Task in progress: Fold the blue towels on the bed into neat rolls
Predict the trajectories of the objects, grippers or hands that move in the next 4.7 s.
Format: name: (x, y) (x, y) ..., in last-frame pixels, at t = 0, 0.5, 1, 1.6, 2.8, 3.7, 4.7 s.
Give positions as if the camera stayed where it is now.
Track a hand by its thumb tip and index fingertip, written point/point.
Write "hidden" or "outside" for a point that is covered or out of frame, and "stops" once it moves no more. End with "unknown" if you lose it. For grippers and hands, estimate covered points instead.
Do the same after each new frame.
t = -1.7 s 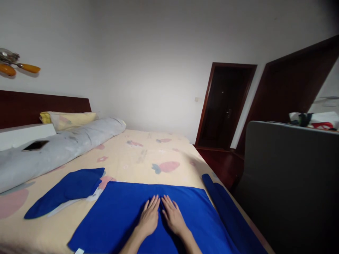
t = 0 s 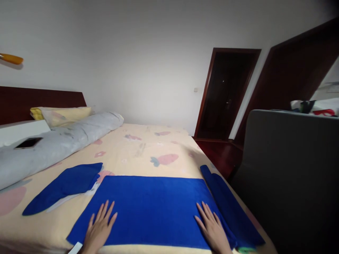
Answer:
left hand: (116, 215)/(114, 202) (97, 218)/(97, 204) (99, 216)/(99, 204) (142, 213)/(141, 200) (128, 182)/(127, 176) (111, 182)/(107, 176) (93, 224)/(95, 208)
right hand: (194, 217)/(196, 203) (211, 220)/(209, 208) (218, 226)/(214, 213) (176, 216)/(176, 202) (178, 185)/(180, 179) (195, 186)/(199, 180) (214, 235)/(210, 220)

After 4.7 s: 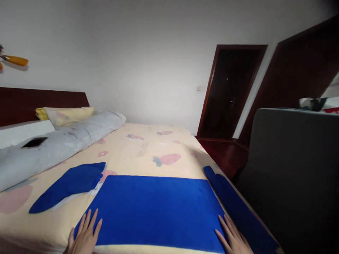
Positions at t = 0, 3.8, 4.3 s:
blue towel: (154, 209) (154, 199) (157, 194)
left hand: (97, 224)/(98, 208) (150, 155)/(150, 155) (132, 151)/(132, 151)
right hand: (218, 238)/(214, 222) (179, 220)/(181, 217) (190, 164)/(188, 161)

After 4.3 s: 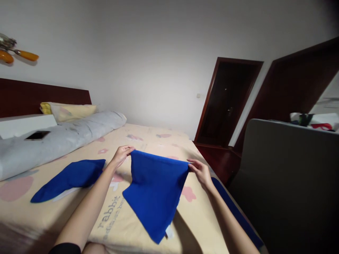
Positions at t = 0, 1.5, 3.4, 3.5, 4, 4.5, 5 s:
blue towel: (156, 189) (158, 173) (154, 199) (154, 199) (155, 196) stops
left hand: (136, 148)/(135, 149) (132, 144)/(130, 146) (122, 227)/(122, 228) (127, 224)/(127, 226) (149, 213)/(150, 200) (136, 215)/(141, 200) (144, 197)/(144, 187)
right hand: (188, 163)/(186, 161) (193, 148)/(193, 150) (187, 233)/(186, 235) (183, 228)/(181, 230) (157, 216)/(159, 202) (167, 218)/(167, 203) (165, 201)/(169, 191)

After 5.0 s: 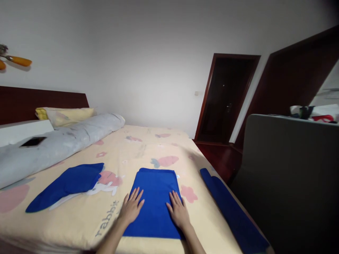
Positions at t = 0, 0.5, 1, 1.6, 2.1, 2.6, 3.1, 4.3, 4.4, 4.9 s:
left hand: (144, 202)/(144, 191) (152, 197)/(155, 188) (139, 182)/(138, 177) (140, 180)/(139, 175) (139, 179)/(140, 174) (141, 177)/(140, 170) (151, 179)/(152, 172) (139, 219)/(143, 204) (133, 222)/(139, 207) (121, 229)/(134, 222)
right hand: (166, 204)/(169, 194) (154, 200)/(152, 190) (169, 185)/(173, 179) (169, 181)/(173, 176) (171, 179)/(171, 178) (172, 178)/(173, 173) (163, 180)/(162, 173) (170, 215)/(170, 200) (176, 218)/(176, 202) (187, 234)/(181, 229)

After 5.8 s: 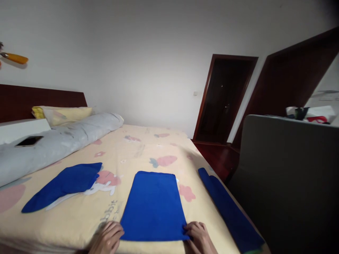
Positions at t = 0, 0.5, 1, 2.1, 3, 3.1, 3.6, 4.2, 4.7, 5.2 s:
blue towel: (154, 206) (154, 201) (154, 202) (153, 202) (154, 196) (153, 197) (153, 198) (153, 204) stops
left hand: (116, 235)/(125, 236) (123, 218)/(124, 217) (129, 225)/(139, 212) (120, 226)/(135, 219) (148, 221)/(155, 207) (151, 223)/(158, 207) (125, 216)/(136, 205) (123, 214)/(128, 209) (151, 224)/(157, 207) (124, 220)/(136, 206)
right hand: (186, 236)/(184, 238) (183, 219)/(182, 224) (176, 227)/(172, 216) (183, 229)/(177, 221) (161, 221)/(158, 206) (157, 225)/(156, 207) (182, 219)/(176, 206) (182, 213)/(180, 209) (159, 224)/(156, 206) (179, 222)/(175, 206)

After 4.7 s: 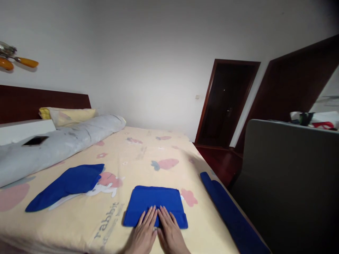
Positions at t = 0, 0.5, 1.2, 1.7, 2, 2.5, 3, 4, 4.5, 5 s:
blue towel: (155, 205) (155, 207) (155, 205) (156, 203) (156, 203) (154, 205) (154, 201) (156, 199) (189, 196) (214, 185)
left hand: (153, 228)/(159, 210) (125, 223)/(137, 209) (127, 209)/(132, 204) (149, 217)/(157, 202) (137, 215)/(145, 201) (129, 206)/(134, 200) (142, 200)/(148, 192) (128, 206)/(139, 195) (145, 236)/(152, 220) (142, 234)/(150, 223)
right hand: (161, 228)/(158, 210) (181, 227)/(177, 211) (182, 208)/(181, 205) (164, 218)/(158, 203) (177, 216)/(172, 203) (182, 208)/(178, 202) (169, 199)/(165, 192) (182, 201)/(176, 195) (200, 167)/(194, 162) (218, 166)/(211, 161)

